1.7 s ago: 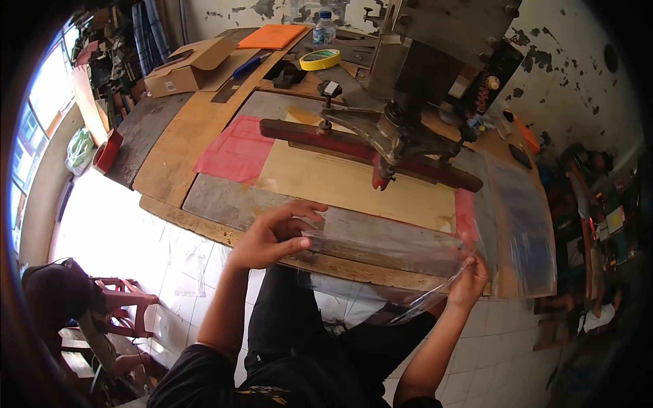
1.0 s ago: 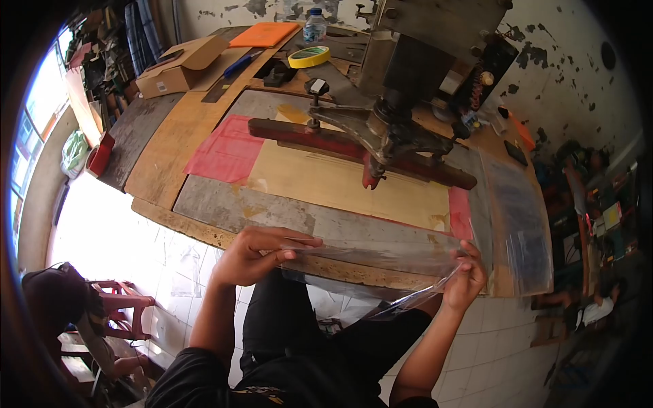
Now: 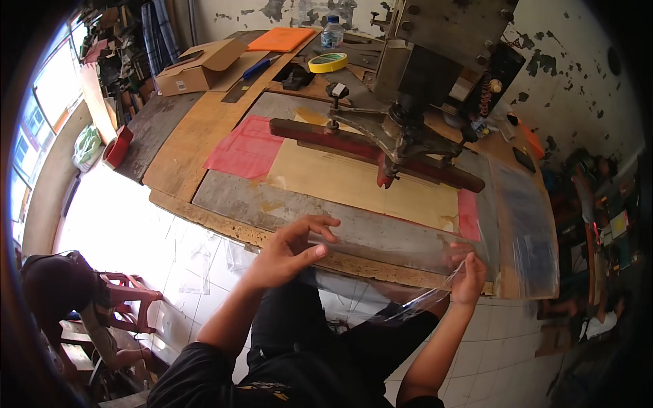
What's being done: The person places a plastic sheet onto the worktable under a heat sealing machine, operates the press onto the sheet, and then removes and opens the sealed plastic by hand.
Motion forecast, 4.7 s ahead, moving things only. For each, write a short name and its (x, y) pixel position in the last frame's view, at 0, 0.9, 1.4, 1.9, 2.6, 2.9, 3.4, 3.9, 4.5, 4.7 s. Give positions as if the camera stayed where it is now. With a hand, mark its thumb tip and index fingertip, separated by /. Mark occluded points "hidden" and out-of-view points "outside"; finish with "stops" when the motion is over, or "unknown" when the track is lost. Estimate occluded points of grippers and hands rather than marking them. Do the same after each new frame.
clear plastic sheet: (383, 277) (383, 267) (370, 286) (365, 306) (353, 312) (352, 309) (362, 309) (364, 312) (398, 321) (441, 343)
left hand: (325, 246)/(330, 244) (329, 227)/(326, 228) (376, 298)/(382, 252) (366, 294)/(362, 285) (374, 306)/(375, 287) (366, 297)/(366, 285) (373, 300)/(371, 288) (367, 298)/(369, 292) (377, 382)/(414, 344) outside/(467, 377)
right hand: (470, 254)/(454, 256) (462, 266)/(454, 259) (389, 283)/(416, 268) (387, 296)/(391, 288) (389, 299)/(388, 296) (391, 298)/(392, 292) (389, 293)/(396, 282) (395, 285)/(396, 277) (365, 381)/(426, 333) outside/(483, 338)

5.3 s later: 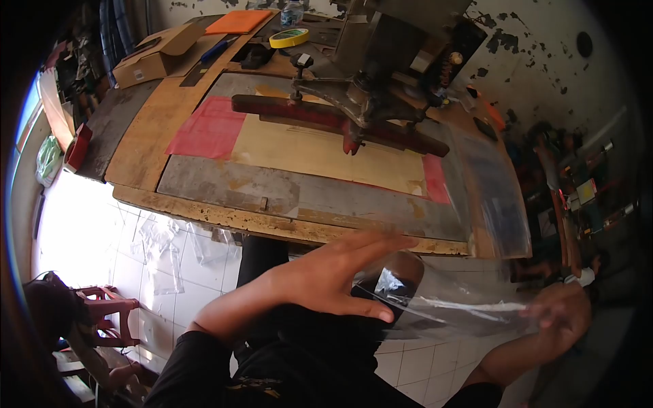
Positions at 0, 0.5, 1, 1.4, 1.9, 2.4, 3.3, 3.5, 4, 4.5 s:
clear plastic sheet: (439, 304) (407, 310) (423, 318) (415, 311) (365, 287) (349, 285) (339, 303) (341, 306) (345, 305) (348, 293)
left hand: (390, 313)/(411, 237) (353, 284)/(353, 317) (359, 316)/(382, 330) (353, 283)/(383, 283) (285, 230)/(319, 228) (307, 276)/(324, 242) (352, 287)/(363, 232) (348, 286)/(366, 240) (352, 287)/(360, 252) (350, 275)/(341, 235)
right hand: (539, 324)/(552, 310) (549, 272)/(555, 264) (540, 265)/(548, 255) (527, 270)/(534, 262) (469, 278)/(472, 271) (438, 260)/(437, 258) (356, 291)/(368, 256) (363, 284)/(372, 257) (366, 280)/(370, 259) (381, 268)/(386, 260)

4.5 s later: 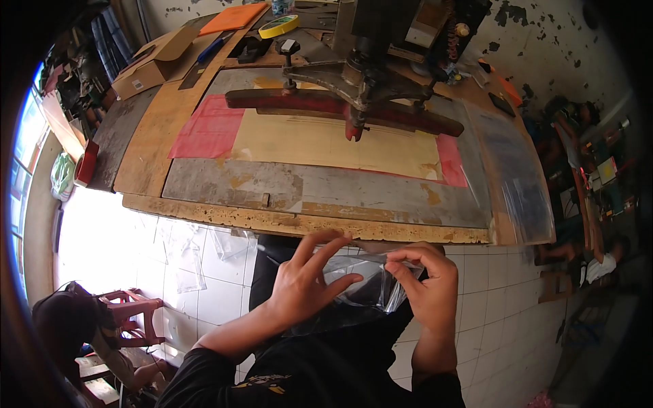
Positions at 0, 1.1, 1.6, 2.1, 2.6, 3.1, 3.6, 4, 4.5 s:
clear plastic sheet: (352, 294) (357, 292) (359, 256) (359, 250) (362, 253) stops
left hand: (355, 273)/(342, 231) (291, 251)/(276, 243) (300, 165)/(289, 155) (293, 170)/(289, 141) (290, 169)/(287, 145) (289, 165)/(289, 155) (286, 160)/(292, 152) stops
right hand: (388, 266)/(393, 256) (461, 220)/(454, 226) (432, 182)/(429, 186) (434, 183)/(431, 185) stops

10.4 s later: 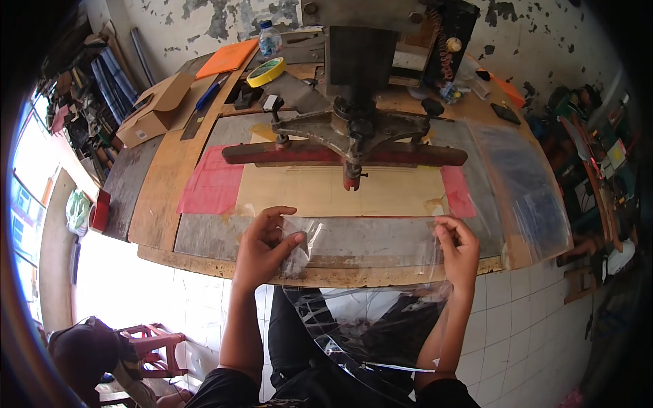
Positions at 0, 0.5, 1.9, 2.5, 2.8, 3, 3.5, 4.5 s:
clear plastic sheet: (367, 296) (365, 295) (367, 295) (364, 299) (364, 303) (369, 305) (376, 312) (375, 306)

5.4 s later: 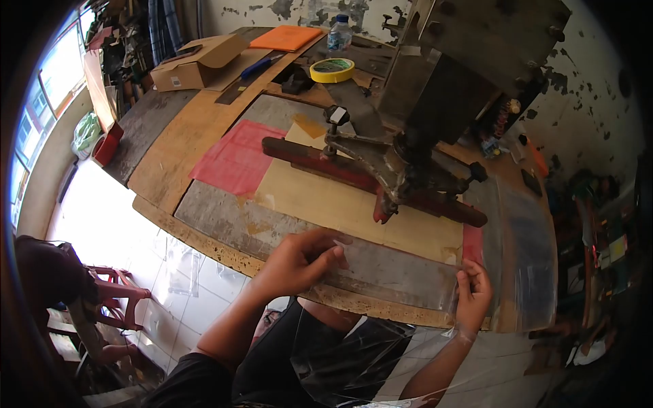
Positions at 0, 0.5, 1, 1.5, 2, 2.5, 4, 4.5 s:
clear plastic sheet: (372, 331) (379, 335) (375, 344) (372, 348) (370, 348) (370, 349) (376, 338) (376, 337)
left hand: (339, 254)/(344, 238) (342, 254)/(336, 251) (340, 264)/(343, 233) (342, 272)/(350, 246) (342, 271)/(349, 249) (342, 271)/(350, 250) (309, 248)/(311, 227) (309, 249)/(311, 228)
right hand: (461, 270)/(465, 261) (438, 278)/(450, 249) (376, 282)/(384, 273) (388, 287)/(387, 279) (391, 292)/(387, 280) (391, 294)/(388, 280) (457, 309)/(460, 301) (460, 311)/(463, 305)

